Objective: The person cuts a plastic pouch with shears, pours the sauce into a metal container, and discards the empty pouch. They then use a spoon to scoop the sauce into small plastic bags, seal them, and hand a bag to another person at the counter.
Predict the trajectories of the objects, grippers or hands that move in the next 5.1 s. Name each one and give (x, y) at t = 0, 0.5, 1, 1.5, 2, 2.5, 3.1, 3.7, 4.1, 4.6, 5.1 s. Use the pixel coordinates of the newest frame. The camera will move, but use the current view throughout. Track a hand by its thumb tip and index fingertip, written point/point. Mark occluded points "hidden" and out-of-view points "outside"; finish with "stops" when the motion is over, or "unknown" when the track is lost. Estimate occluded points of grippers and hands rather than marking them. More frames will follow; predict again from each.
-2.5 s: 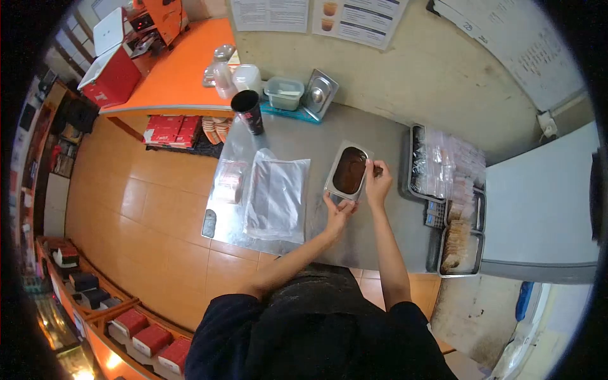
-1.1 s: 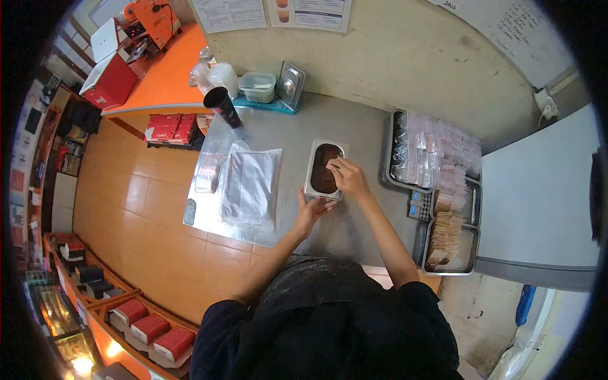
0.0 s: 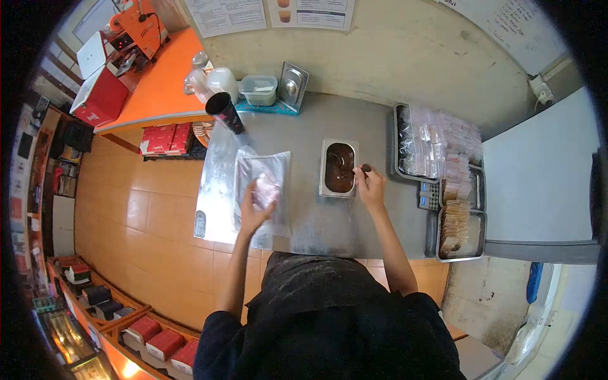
long-handled metal spoon: (353, 171) (346, 148) stops
stack of small clear zip bags: (266, 191) (323, 212) (331, 219) (335, 227) (347, 237) (355, 232) (347, 231) (340, 235) stops
small clear zip bag: hidden hidden hidden hidden hidden hidden hidden (354, 222) (363, 225) (366, 228) (363, 222)
left hand: (276, 203)/(257, 182) (317, 229)/(313, 195) (320, 237)/(319, 198) (325, 244)/(322, 202) (335, 251)/(341, 211) (328, 250)/(336, 220) (323, 252)/(331, 234) (354, 221)/(357, 214) (358, 219)/(363, 215) (360, 223)/(364, 222) (359, 230)/(350, 232)
right hand: (356, 169)/(357, 171) (344, 202)/(345, 197) (340, 219)/(338, 205) (333, 229)/(336, 211) (341, 236)/(341, 229) (343, 230)/(345, 225) (352, 220)/(357, 212) (360, 223)/(360, 218) (369, 223)/(370, 219) (371, 233)/(373, 231) (371, 227)/(377, 226)

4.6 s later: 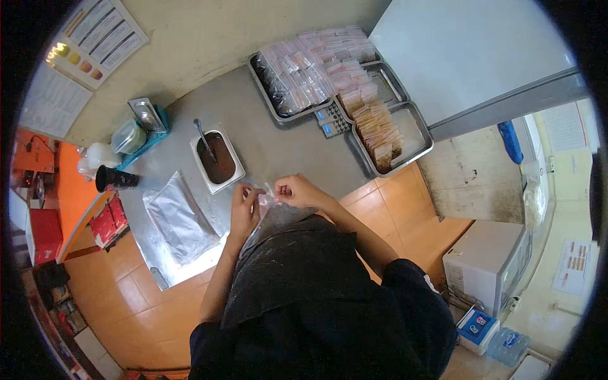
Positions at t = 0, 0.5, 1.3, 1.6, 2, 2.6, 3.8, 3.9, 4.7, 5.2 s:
rectangular metal sauce container: (217, 159) (217, 159) (217, 159) (217, 159) (217, 159) (213, 164) (192, 184) stops
long-handled metal spoon: (204, 140) (204, 140) (204, 140) (207, 139) (229, 155) (232, 151) (222, 135) (222, 133) (218, 121) (219, 119)
small clear zip bag: (267, 198) (261, 194) (223, 219) (220, 220) (229, 204) (195, 223) (169, 197) (168, 197) (169, 181) (175, 171)
left hand: (257, 197)/(260, 194) (261, 204)/(255, 211) (232, 219)/(214, 207) (230, 219)/(215, 211) (231, 204)/(221, 191) (205, 222)/(190, 210) (178, 190)/(154, 183) (178, 190)/(154, 183) (180, 177)/(155, 168) (187, 168)/(160, 158)
right hand: (277, 199)/(279, 196) (272, 194)/(278, 189) (211, 177)/(217, 174) (191, 131)/(199, 129) (224, 150)/(226, 156) (248, 128)/(241, 138) (255, 109)/(244, 119) (254, 109)/(243, 118) (253, 98)/(239, 107) (253, 97)/(240, 106)

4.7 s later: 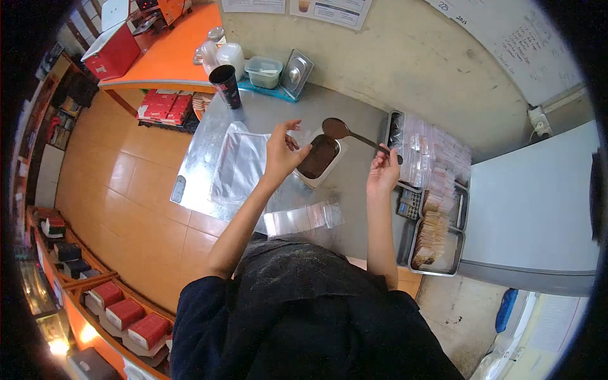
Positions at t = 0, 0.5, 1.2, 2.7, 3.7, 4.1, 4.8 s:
long-handled metal spoon: (361, 139) (363, 138) (370, 138) (379, 131) (363, 137) (362, 132) (346, 148)
small clear zip bag: (298, 141) (306, 138) (327, 142) (327, 140) (323, 141) (318, 142) (301, 146)
left hand: (308, 147)/(299, 121) (315, 145)/(305, 118) (336, 152)/(327, 112) (337, 151)/(328, 111) (329, 149)/(321, 112) (324, 151)/(314, 114) (307, 157)/(299, 126)
right hand: (398, 149)/(384, 146) (399, 149)/(386, 145) (413, 146)/(398, 144) (429, 134)/(410, 133) (403, 135)/(384, 138) (409, 134)/(393, 133) (360, 147)/(370, 145)

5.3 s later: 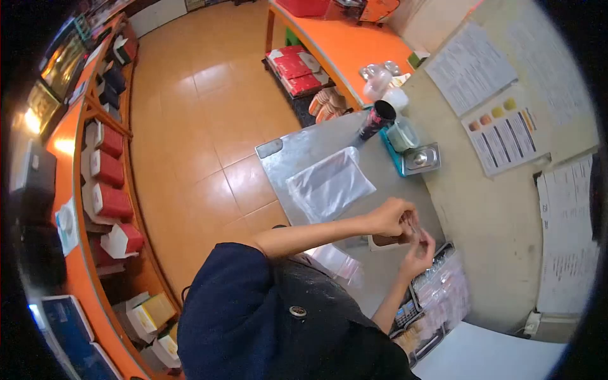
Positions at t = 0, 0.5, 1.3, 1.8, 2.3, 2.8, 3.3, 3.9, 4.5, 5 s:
small clear zip bag: (413, 229) (411, 229) (336, 259) (257, 278) (293, 252) (338, 209) stops
small clear zip bag: hidden hidden (366, 293) (366, 293) (366, 293) (362, 293) (363, 273) (359, 274) (368, 265) (362, 250)
left hand: (410, 231)/(412, 221) (400, 229)/(403, 222) (305, 267)/(304, 264) (226, 274)/(227, 272) (288, 254)/(285, 253) (331, 214)/(325, 207) (368, 273)/(369, 270) (359, 278)/(355, 274) (355, 272)/(375, 249) (367, 258)/(374, 243)
right hand: (417, 234)/(421, 231) (415, 239)/(417, 238) (320, 268)/(321, 266) (233, 277)/(234, 276) (348, 295)/(351, 293) (366, 288)/(373, 285) (366, 284)/(367, 281) (365, 278)/(363, 282) (382, 272)/(383, 271) (409, 247)/(409, 250)

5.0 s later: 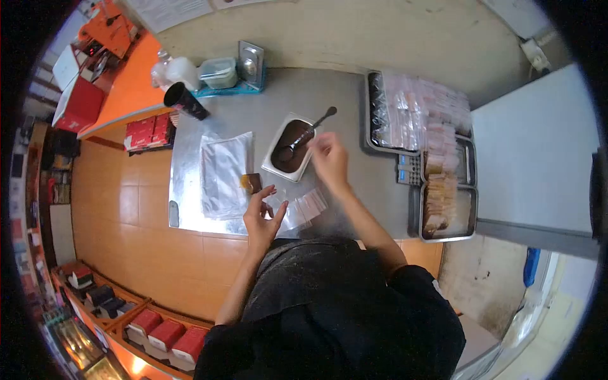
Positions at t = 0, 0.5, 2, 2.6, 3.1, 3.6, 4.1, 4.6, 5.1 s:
long-handled metal spoon: (311, 129) (304, 143) (324, 128) (323, 121) (326, 121) (333, 111) stops
small clear zip bag: (275, 202) (266, 206) (254, 146) (256, 140) (261, 137) (285, 135) (288, 134) stops
left hand: (284, 204)/(272, 188) (278, 202)/(270, 199) (267, 149)/(245, 130) (269, 144)/(247, 124) (273, 143)/(253, 121) (296, 142)/(277, 116) (298, 142)/(280, 114) stops
right hand: (309, 145)/(317, 144) (308, 135)/(306, 139) (367, 124)/(357, 125) (368, 120)/(358, 122) (371, 119)/(361, 122) (379, 111)/(371, 111) (389, 107)/(376, 108) (396, 101)/(379, 103) (396, 97)/(378, 100)

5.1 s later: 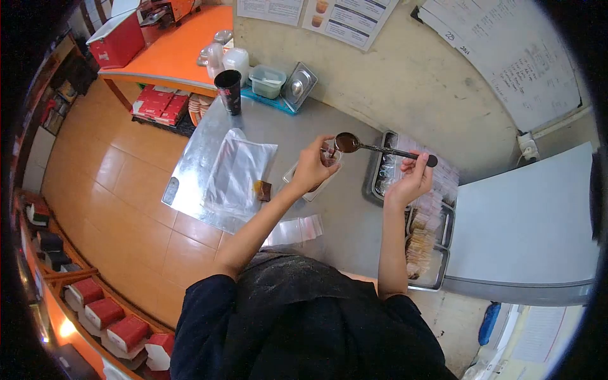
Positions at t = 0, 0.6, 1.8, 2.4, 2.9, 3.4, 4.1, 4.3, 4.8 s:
long-handled metal spoon: (382, 149) (378, 153) (369, 156) (329, 159) stops
small clear zip bag: (261, 190) (261, 190) (261, 190) (261, 190) hidden hidden (253, 190) (261, 210) (399, 253)
small clear zip bag: (330, 154) (331, 152) (311, 157) (312, 171) (295, 186) (258, 189) (208, 171) (240, 171) (385, 240)
left hand: (339, 166)/(333, 137) (340, 163)/(333, 135) (320, 165)/(314, 138) (329, 178)/(314, 163) (279, 177)/(283, 175) (249, 182)/(249, 180) (196, 148)/(199, 152) (230, 152)/(232, 154) (386, 229)/(384, 231)
right hand: (428, 155)/(414, 153) (409, 157)/(399, 156) (408, 166)/(397, 164) (317, 182)/(326, 162) (307, 180)/(311, 178) (261, 184)/(265, 179) (255, 191)/(253, 187) (268, 199)/(267, 197) (403, 242)/(404, 238)

